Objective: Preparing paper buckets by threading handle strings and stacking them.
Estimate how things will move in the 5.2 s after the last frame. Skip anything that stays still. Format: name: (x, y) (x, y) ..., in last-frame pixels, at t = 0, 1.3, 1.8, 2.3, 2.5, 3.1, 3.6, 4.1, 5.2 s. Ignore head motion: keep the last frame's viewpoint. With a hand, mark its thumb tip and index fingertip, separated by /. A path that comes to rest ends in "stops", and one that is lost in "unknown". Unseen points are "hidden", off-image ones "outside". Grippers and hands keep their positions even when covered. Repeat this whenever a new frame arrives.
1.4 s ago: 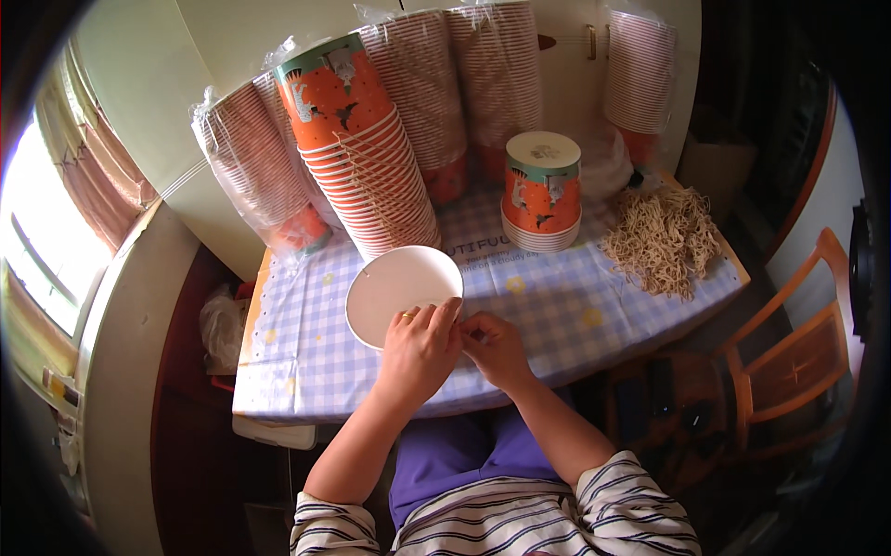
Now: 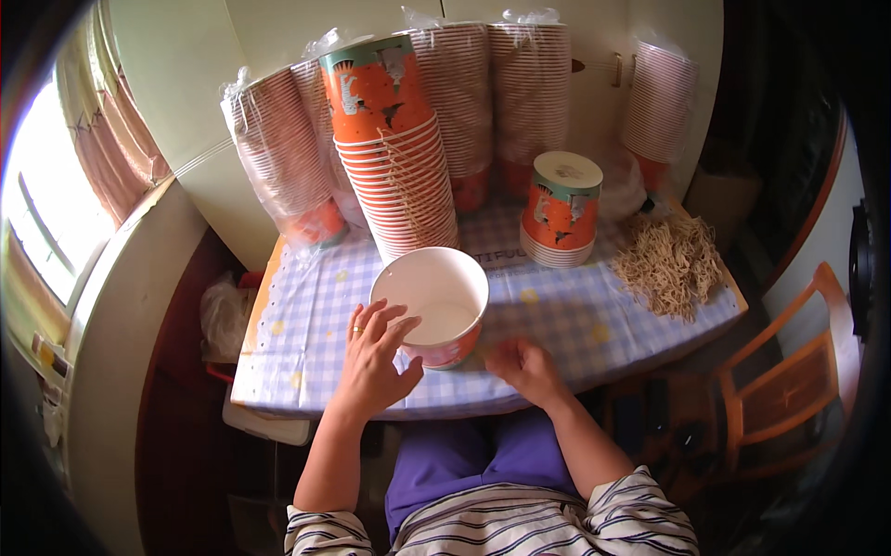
orange paper bucket with green base: (430, 309) (518, 259) (507, 296) (492, 315) (480, 316) (476, 317) (479, 317) (481, 325) (483, 323)
tan handle string: hidden (507, 285) (510, 313) (489, 323) (481, 328) (486, 328) (472, 327) (465, 335) (469, 343)
left hand: (417, 356)/(418, 324) (448, 310)/(460, 290) (468, 318)/(475, 303) (472, 345)/(472, 327) (469, 353)/(467, 333) (464, 355)/(461, 337) (460, 354)/(458, 337) (454, 340)/(458, 350) (454, 349)/(457, 355)
right hand: (487, 364)/(496, 349) (586, 309)/(601, 300) (560, 352)/(563, 339) (502, 328)/(500, 306) (489, 335)/(486, 314) (495, 326)/(492, 312) (480, 333)/(476, 321) (476, 338)/(472, 326) (474, 345)/(479, 337)

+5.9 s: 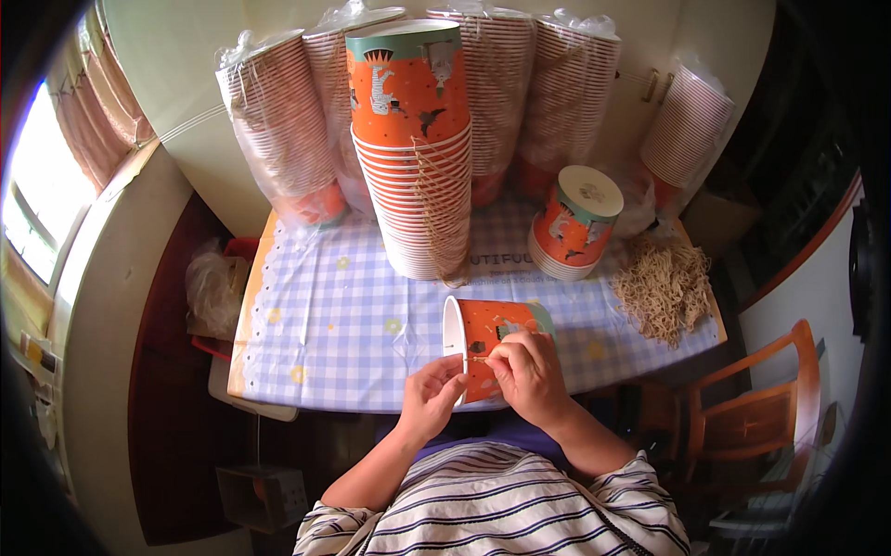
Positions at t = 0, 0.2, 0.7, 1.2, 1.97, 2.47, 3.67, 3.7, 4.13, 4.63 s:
orange paper bucket with green base: (496, 346) (497, 345) (493, 345) (494, 345) (490, 343) (490, 311) (484, 342) stops
tan handle string: (482, 357) (494, 350) (487, 341) (482, 346) (489, 332) (499, 297) (490, 326) (489, 325) (497, 320) (497, 318)
left hand: (464, 370)/(469, 361) (470, 397)/(469, 377) (463, 368)/(457, 351) (466, 348)/(467, 335) (460, 392)/(441, 321) (473, 380)/(480, 346) (466, 367)/(467, 346) (465, 366)/(466, 346) (454, 353)/(462, 355) (458, 351)/(459, 354)
right hand: (491, 364)/(499, 357) (493, 373)/(507, 356) (491, 350)/(505, 333) (493, 352)/(500, 344) (494, 335)/(503, 326) (518, 350)/(524, 332) (477, 357)/(484, 346) (476, 357)/(484, 347) (476, 357)/(484, 351) (475, 360)/(483, 354)

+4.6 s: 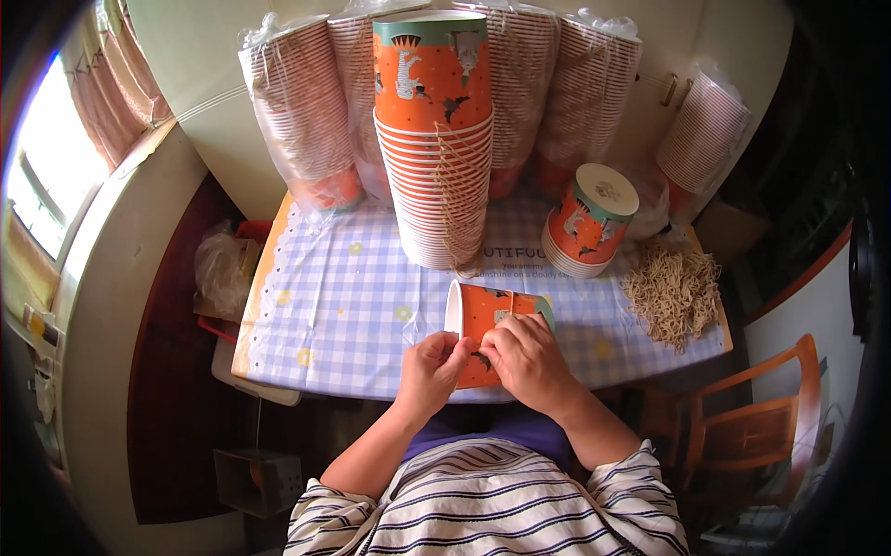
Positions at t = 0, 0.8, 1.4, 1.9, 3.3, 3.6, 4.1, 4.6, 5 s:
orange paper bucket with green base: (498, 331) (499, 330) (501, 332) (507, 325) (517, 217) (501, 211) (542, 177) outside (431, 23)
tan handle string: (508, 309) (508, 308) (509, 305) hidden (536, 250) (537, 243) (519, 146) outside (430, 47)
left hand: (467, 340)/(469, 344) (467, 344)/(455, 318) (468, 349)/(447, 312) (468, 383)/(484, 376) (510, 298)/(514, 288) (507, 292)/(513, 282) (480, 313)/(483, 294) (437, 316)/(442, 307) (437, 317)/(440, 308)
right hand: (485, 350)/(494, 344) (485, 350)/(493, 345) (491, 351)/(501, 341) (558, 311)/(565, 302) (507, 321)/(613, 242) (505, 286)/(578, 228) (643, 228)/(652, 203) outside outside

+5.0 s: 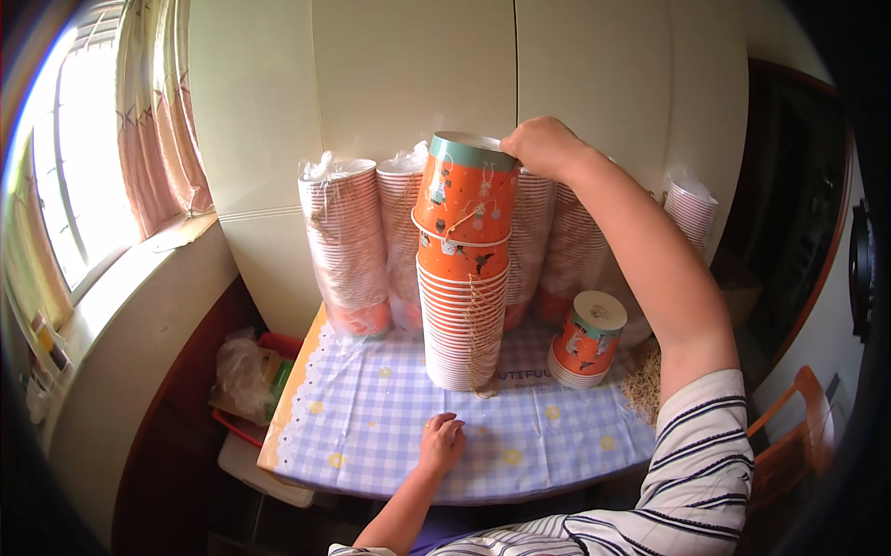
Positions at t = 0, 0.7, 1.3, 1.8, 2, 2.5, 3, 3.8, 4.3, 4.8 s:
orange paper bucket with green base: (466, 190) (464, 214) (464, 221) stops
orange paper bucket with green base: (589, 334) (589, 334) (589, 334) (589, 334) (589, 334) (589, 333) (590, 330) (631, 267) (573, 389) (543, 409)
tan handle string: (469, 215) (477, 243) (481, 254) (477, 269) stops
right hand: (521, 149)/(519, 155) (512, 168)/(513, 173) (508, 181)/(511, 184) (538, 197)/(528, 182) (564, 272)/(567, 253) (601, 341)/(610, 326) (598, 331)/(603, 319) (650, 294)/(659, 284) (610, 407)/(602, 403) (579, 441)/(571, 440)

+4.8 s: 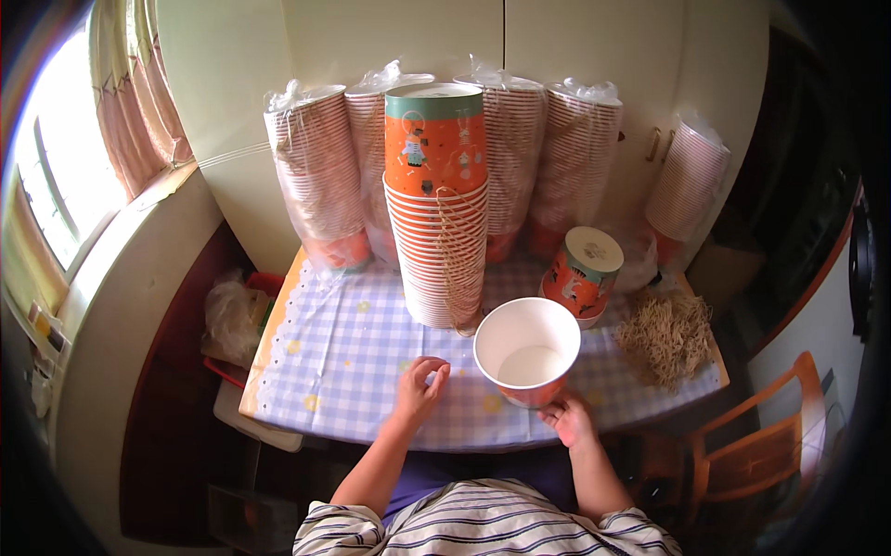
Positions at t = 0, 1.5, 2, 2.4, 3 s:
orange paper bucket with green base: (528, 352) (508, 409) stops
left hand: (446, 368)/(444, 366) (492, 361)/(500, 353) (489, 363)/(495, 359) (489, 367)/(495, 363) (495, 369)/(493, 362)
right hand: (564, 390)/(557, 388) (536, 363)/(524, 355) stops

